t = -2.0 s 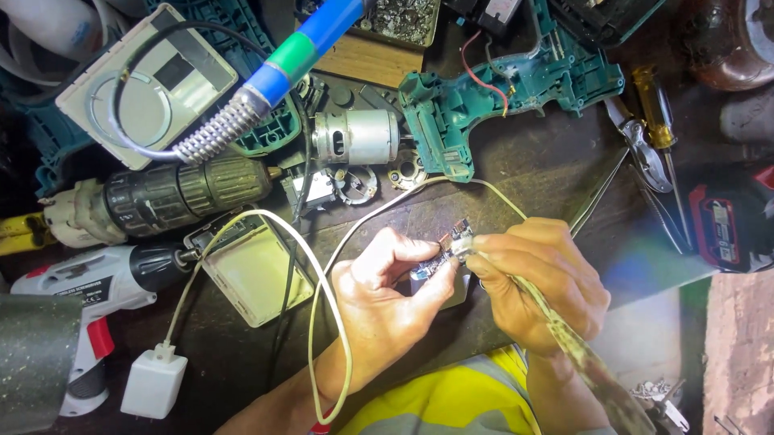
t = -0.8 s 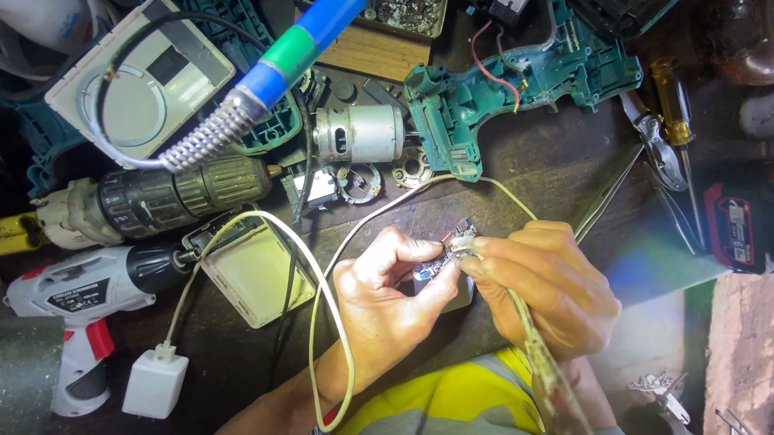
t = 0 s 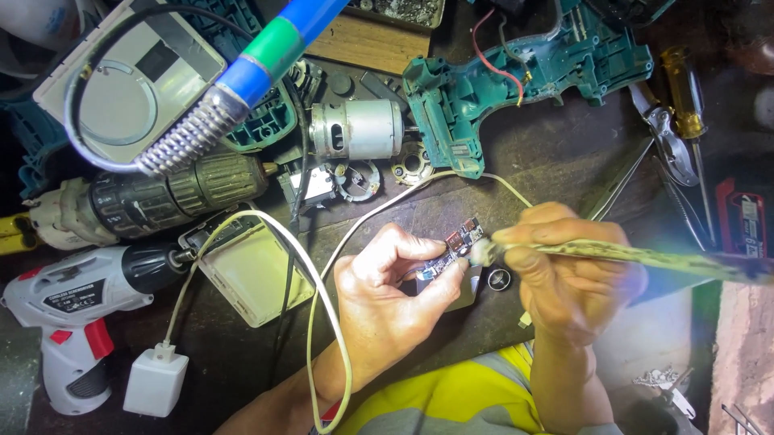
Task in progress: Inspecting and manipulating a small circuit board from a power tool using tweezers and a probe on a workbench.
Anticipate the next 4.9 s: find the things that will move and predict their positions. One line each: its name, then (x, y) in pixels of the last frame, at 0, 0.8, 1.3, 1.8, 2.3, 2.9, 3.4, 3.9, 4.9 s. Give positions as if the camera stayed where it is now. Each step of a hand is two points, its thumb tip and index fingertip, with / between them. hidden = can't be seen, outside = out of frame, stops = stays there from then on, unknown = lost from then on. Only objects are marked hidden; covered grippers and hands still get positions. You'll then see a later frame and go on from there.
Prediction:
small circuit board with attached battery: (449, 250) (450, 241) (436, 231) (429, 235) (431, 246) (442, 239) (441, 246) (449, 234) (444, 230)
worn cleaning brush: (617, 254) (713, 212) (683, 196) (683, 196) hidden hidden hidden hidden hidden
small black magnifying loupe: (498, 279) (498, 279) (498, 279) (481, 303) (457, 278) (466, 296) (465, 311) (466, 314) (463, 325)
left hand: (459, 263)/(442, 255) (456, 259)/(425, 252) (443, 255)/(407, 250) (441, 258)/(403, 245) (379, 251)/(439, 251) (459, 255)/(431, 264) (462, 262)/(421, 272) (463, 251)/(422, 251) (460, 246)/(428, 259)
right hand: (507, 249)/(534, 236) (637, 222)/(678, 198) (489, 308)/(532, 262) (434, 307)/(493, 283) (446, 242)/(477, 255) (466, 259)/(464, 276) (476, 288)/(462, 282) (448, 298)/(472, 306) (476, 303)/(455, 299)

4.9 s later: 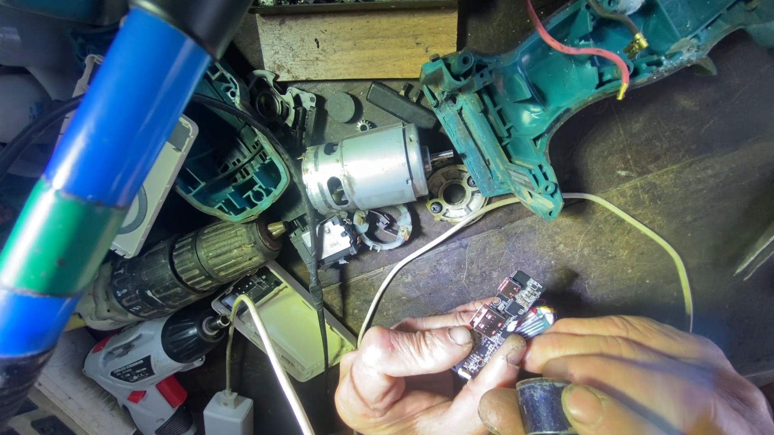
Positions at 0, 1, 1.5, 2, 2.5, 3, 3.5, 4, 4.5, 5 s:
small circuit board with attached battery: (498, 323) (501, 319) (501, 320) (501, 321) (501, 321) (501, 319) (500, 317) (500, 316) (501, 315) (485, 303)
small black magnifying loupe: (547, 407) (549, 402) (549, 402) (551, 402) (553, 403) (555, 403) (554, 402) (557, 401) (556, 403) (657, 350)
left hand: (521, 363)/(476, 362) (528, 341)/(471, 353) (520, 346)/(468, 348) (526, 343)/(468, 352) (524, 350)/(468, 350) (521, 342)/(468, 348) (523, 341)/(472, 347) (530, 319)/(468, 352) (528, 328)/(469, 348) (506, 326)/(452, 328)
right hand: (564, 388)/(534, 366) (585, 408)/(565, 358) (528, 419)/(535, 370) (542, 398)/(545, 369) (579, 393)/(542, 348) (579, 393)/(546, 357) (495, 392)/(538, 380) (571, 388)/(541, 352) (534, 398)/(548, 365) (612, 339)/(666, 328)

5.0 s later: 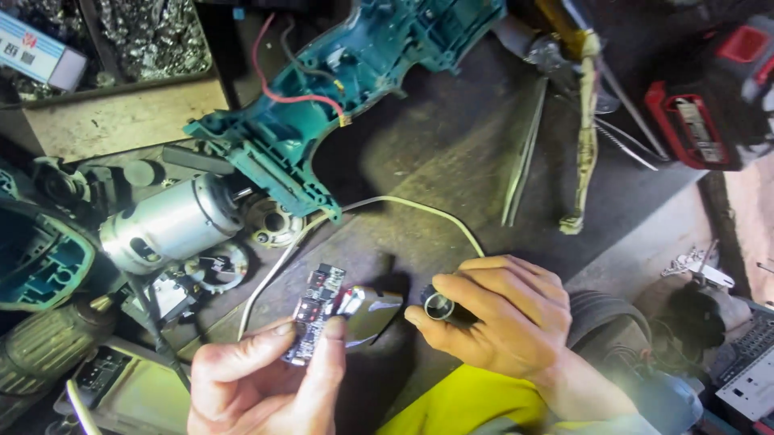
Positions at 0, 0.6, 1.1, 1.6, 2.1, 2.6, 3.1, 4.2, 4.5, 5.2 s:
small circuit board with attached battery: (313, 313) (309, 325) (316, 326) (320, 322) (321, 324) (322, 334) (317, 342) stops
small black magnifying loupe: (439, 303) (419, 327) (419, 327) (419, 327) (419, 327) hidden hidden hidden hidden hidden
metal tweezers: (524, 155) (524, 155) (599, 149) (532, 331) (482, 418) (446, 430) (429, 428) (419, 422) (421, 422) (430, 419)
left hand: (335, 326)/(288, 345) (332, 346)/(288, 347) (335, 346)/(294, 338) (339, 340)/(300, 331) (342, 348)/(304, 341) (341, 359)/(303, 354) (342, 364)/(297, 369) stops
right hand: (407, 307)/(440, 285) (497, 179)/(551, 144) (556, 184)/(549, 180) (465, 326)/(463, 293) (392, 377)/(408, 365) (369, 372)/(401, 376) (358, 365)/(386, 370) (353, 363)/(381, 365) (351, 365)/(379, 366) (352, 353)/(385, 366)

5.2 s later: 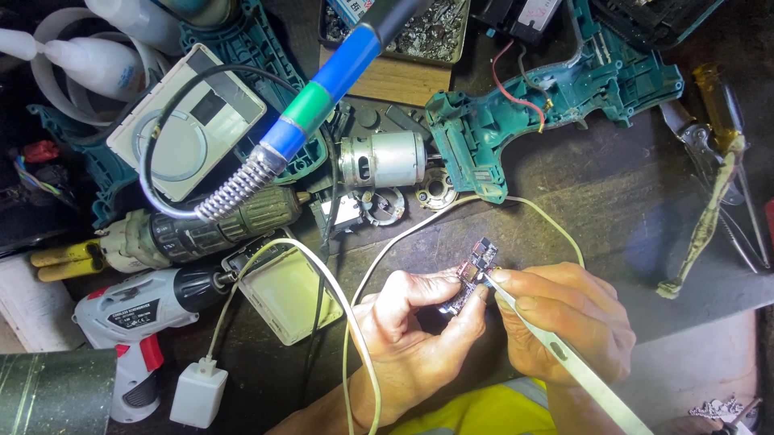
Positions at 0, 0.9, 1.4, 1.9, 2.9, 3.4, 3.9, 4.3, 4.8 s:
metal tweezers: (562, 355) (554, 352) (562, 351) (553, 350) (551, 347) (545, 349) (549, 344) (558, 344) (558, 343)

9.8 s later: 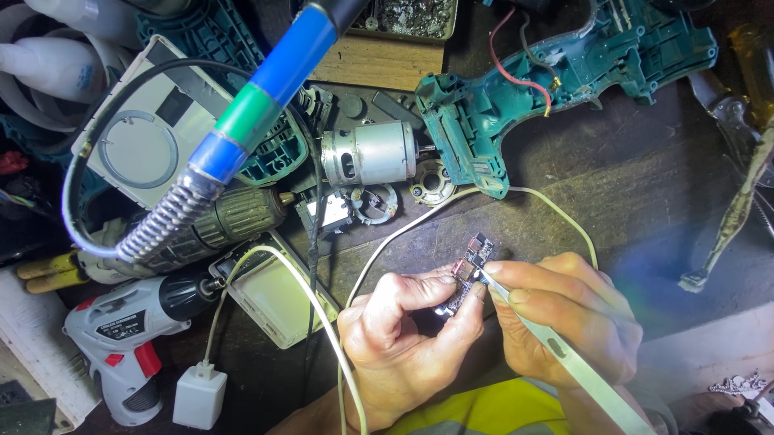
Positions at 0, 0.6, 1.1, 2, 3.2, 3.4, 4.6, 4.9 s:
small black magnifying loupe: hidden hidden (537, 306) (537, 306) (499, 327) (504, 324) (499, 347) (502, 334)
metal tweezers: (559, 348) (573, 347) (683, 257) (628, 212) stops
left hand: (482, 300)/(442, 293) (480, 296)/(443, 288) (477, 293)/(438, 284) (474, 296)/(440, 285) (489, 289)/(444, 304) (492, 289)/(448, 306) (494, 279)/(454, 300) (493, 278)/(454, 300)
right hand: (490, 291)/(525, 299) (497, 289)/(533, 298) (629, 247)/(688, 213) (650, 275)/(679, 224) (463, 307)/(491, 318) (467, 299)/(511, 304) (466, 343)/(470, 322) (505, 400)/(516, 377)

